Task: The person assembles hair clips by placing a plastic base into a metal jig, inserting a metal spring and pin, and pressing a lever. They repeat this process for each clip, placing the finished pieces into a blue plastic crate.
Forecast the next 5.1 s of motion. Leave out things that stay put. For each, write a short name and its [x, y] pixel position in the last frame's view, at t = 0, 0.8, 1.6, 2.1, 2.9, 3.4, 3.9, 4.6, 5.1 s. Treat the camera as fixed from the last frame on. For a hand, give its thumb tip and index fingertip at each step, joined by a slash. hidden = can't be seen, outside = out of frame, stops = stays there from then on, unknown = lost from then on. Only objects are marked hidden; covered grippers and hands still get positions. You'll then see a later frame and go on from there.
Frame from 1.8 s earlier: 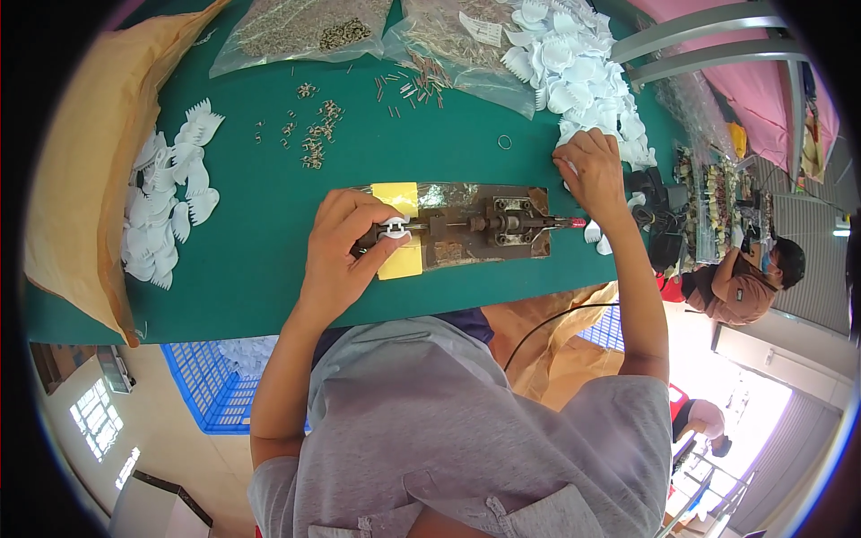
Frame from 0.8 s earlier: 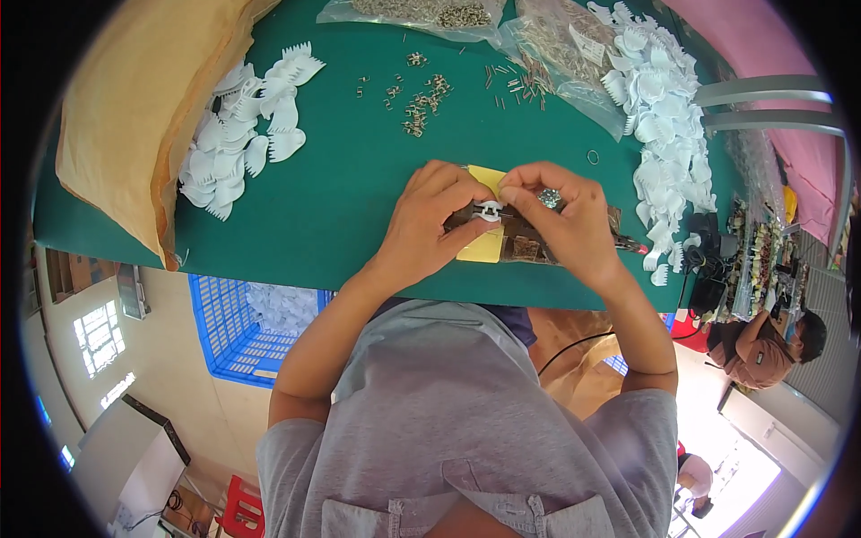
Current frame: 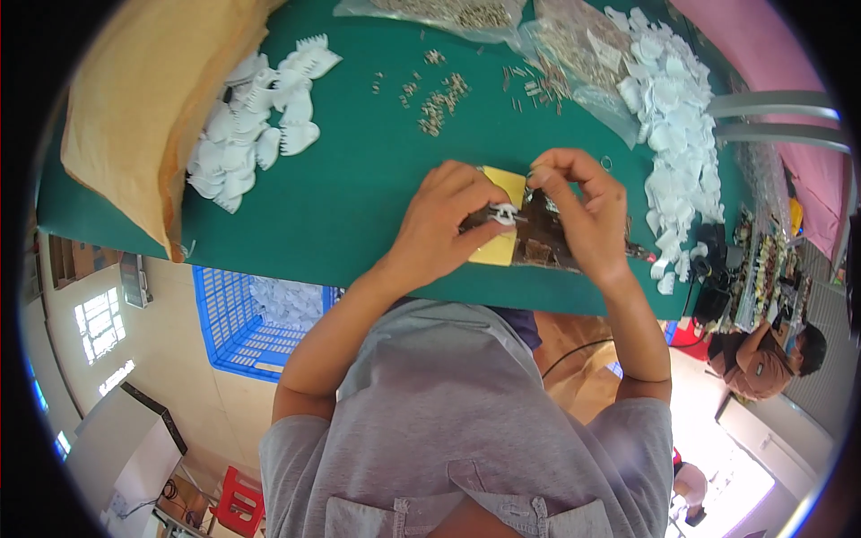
right hand: [540, 174]/[536, 169] [393, 63]/[390, 65] unknown

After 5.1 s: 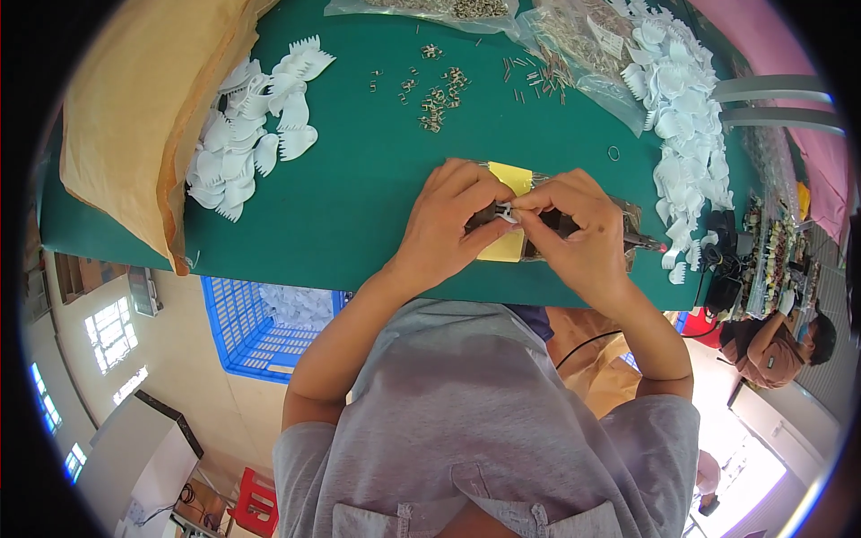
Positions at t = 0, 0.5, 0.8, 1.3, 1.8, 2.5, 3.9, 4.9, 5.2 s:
red-handled jig lever: [661, 247] [661, 248] [661, 248] [661, 248] [647, 240] [678, 251] [661, 249] stops
white plastic hair clip half: hidden hidden hidden hidden hidden hidden [556, 156] [526, 150] [522, 154]
left hand: [502, 224]/[500, 204] [508, 223]/[499, 203] [510, 221]/[504, 201] [508, 223]/[500, 201] [505, 218]/[499, 201] [290, 288]/[266, 262] [477, 230]/[492, 223] [485, 222]/[495, 212] [487, 223]/[499, 213]
right hand: [524, 212]/[524, 207] [514, 214]/[521, 186] [558, 176]/[554, 158] [664, 222]/[660, 218] [705, 230]/[677, 246] [703, 228]/[691, 227] [676, 181]/[698, 160] [568, 165]/[557, 145] [533, 155]/[514, 143]

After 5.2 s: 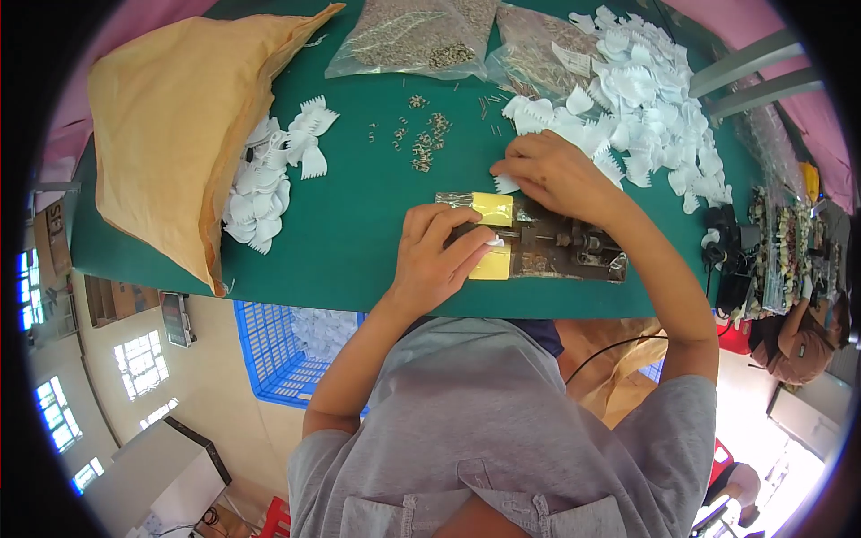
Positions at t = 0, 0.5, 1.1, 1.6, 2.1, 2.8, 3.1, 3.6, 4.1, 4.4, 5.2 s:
white plastic hair clip half: [507, 182] [488, 214] [486, 211] [485, 227] [492, 230] stops
small metal spring: hidden hidden hidden hidden hidden hidden [428, 164] hidden hidden hidden [505, 205]
left hand: [481, 247]/[487, 237] [490, 249]/[492, 234] [484, 250]/[484, 225] [483, 245]/[473, 199] [486, 249]/[478, 197] [487, 244]/[484, 204] [491, 246]/[487, 206] [494, 248]/[488, 211] [491, 249]/[485, 212] stops
right hand: [519, 182]/[500, 173] [502, 197]/[480, 196] [513, 226]/[505, 212] [500, 228]/[498, 221] [502, 239]/[492, 223] [484, 167]/[476, 156] [443, 163]/[438, 156] [497, 166]/[492, 157] [491, 184]/[485, 174] [495, 164]/[493, 157] [511, 204]/[511, 203]

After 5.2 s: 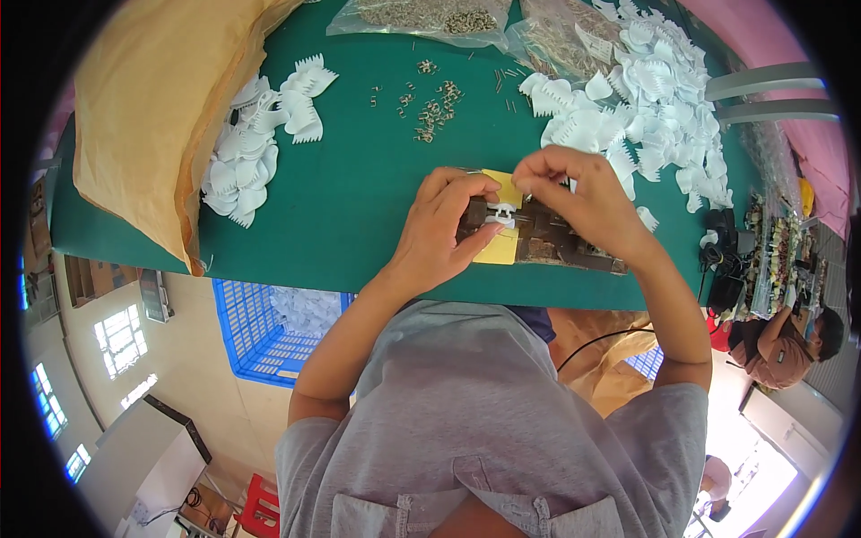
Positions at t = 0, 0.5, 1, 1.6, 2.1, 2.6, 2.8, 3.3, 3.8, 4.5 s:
small metal spring: [517, 186] [501, 212] [501, 213] hidden hidden hidden hidden hidden hidden hidden
left hand: [494, 228]/[492, 187] [498, 227]/[492, 184] [496, 226]/[491, 178] [503, 225]/[498, 203] [503, 227]/[497, 204] [503, 226]/[496, 204] [502, 227]/[497, 204] [503, 227]/[496, 205] stops
right hand: [524, 185]/[522, 183] [514, 210]/[515, 207] [511, 217]/[515, 205] [539, 123]/[539, 118] [521, 106]/[520, 101] [515, 112]/[520, 105] [518, 113]/[522, 107] [518, 223]/[522, 207] [529, 222]/[530, 210] [662, 235]/[653, 234]

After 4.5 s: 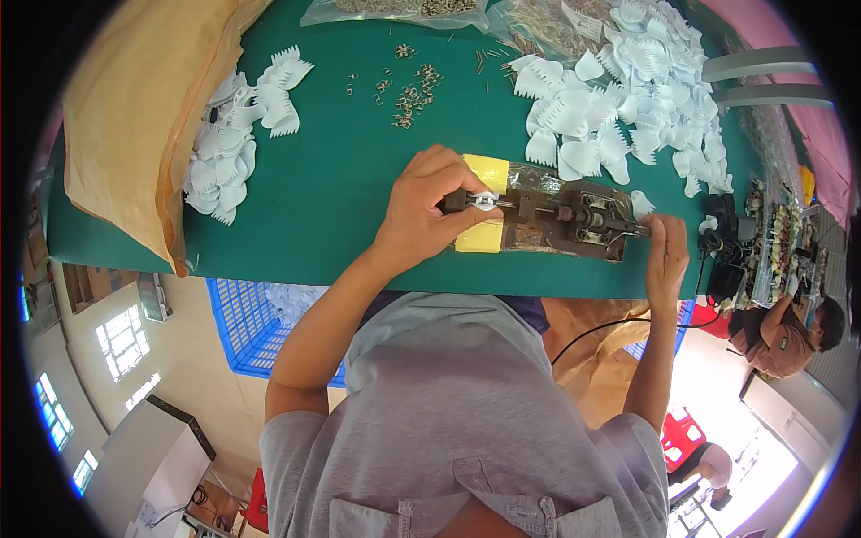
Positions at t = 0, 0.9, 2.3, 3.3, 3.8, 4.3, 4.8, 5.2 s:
white plastic hair clip half: [484, 206] [477, 173] hidden hidden hidden hidden hidden hidden
white plastic hair clip half: [486, 196] [477, 162] hidden hidden hidden hidden hidden hidden
white plastic hair clip half: hidden hidden [346, 87] [473, 261] [483, 222] [486, 223] [483, 216] [479, 209]
white plastic hair clip half: hidden hidden hidden hidden [550, 114] [468, 184] [478, 198] [481, 195]
left hand: [494, 219]/[475, 196] [487, 190]/[467, 175] [328, 105]/[335, 97] [456, 271]/[468, 248] [472, 225]/[481, 212] [467, 225]/[480, 213] [471, 221]/[471, 150] [468, 221]/[476, 151]
right hand: [658, 222]/[649, 221] [677, 205]/[669, 192] [660, 216]/[667, 205] [579, 150]/[585, 137] [570, 125]/[564, 105] [485, 200]/[473, 178] [495, 203]/[484, 190] [497, 215]/[505, 210]

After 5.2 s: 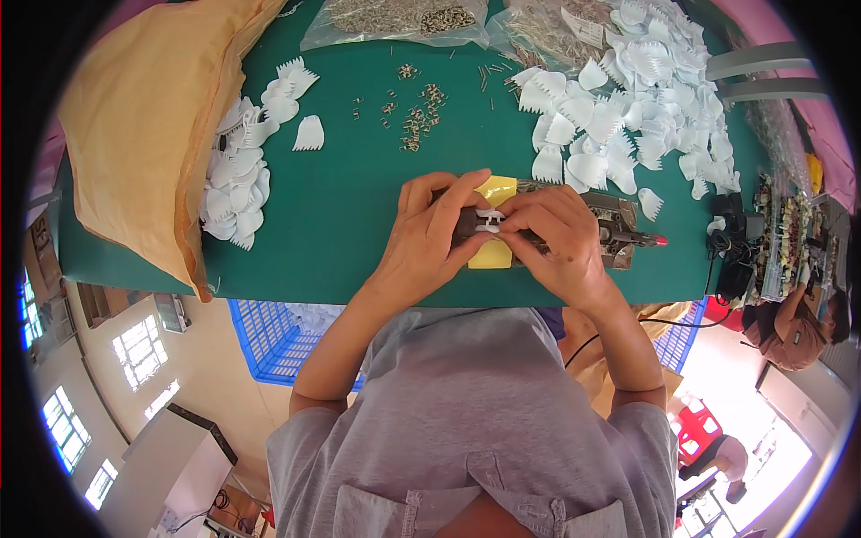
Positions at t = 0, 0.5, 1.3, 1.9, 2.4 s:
small metal spring: hidden hidden hidden [430, 129] [469, 150]
left hand: [479, 237]/[483, 172] [485, 237]/[487, 184] [485, 234]/[485, 177] [494, 238]/[494, 212] [497, 241]/[497, 214]
right hand: [506, 232]/[513, 229] [500, 115]/[506, 111] [523, 228]/[523, 220] [439, 135]/[437, 131] [476, 150]/[478, 144]

